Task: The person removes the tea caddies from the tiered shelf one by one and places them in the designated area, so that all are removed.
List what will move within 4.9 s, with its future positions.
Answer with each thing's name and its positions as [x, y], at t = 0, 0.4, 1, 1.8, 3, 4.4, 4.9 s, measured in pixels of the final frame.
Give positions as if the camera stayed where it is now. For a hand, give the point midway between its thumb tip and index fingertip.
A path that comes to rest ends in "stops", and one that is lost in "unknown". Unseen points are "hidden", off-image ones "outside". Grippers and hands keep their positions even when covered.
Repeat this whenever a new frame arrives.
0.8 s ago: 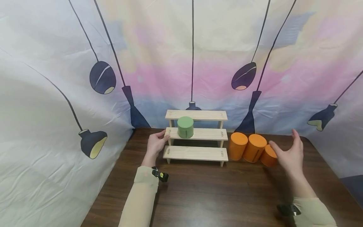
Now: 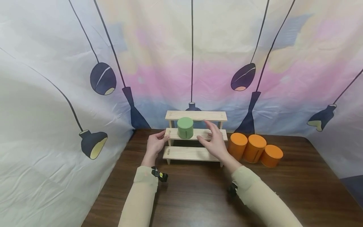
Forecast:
green cylindrical tea caddy: [185, 128] [185, 128] [185, 128] [186, 128] [186, 128] [202, 133] [213, 134]
right hand: [196, 128] [190, 127] [182, 127] [180, 127] [180, 128] [197, 133] [209, 134]

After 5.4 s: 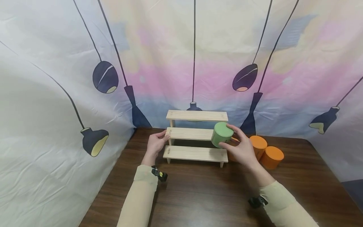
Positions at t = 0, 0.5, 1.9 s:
green cylindrical tea caddy: [222, 135] [242, 134] [298, 149]
right hand: [219, 134] [241, 133] [300, 148]

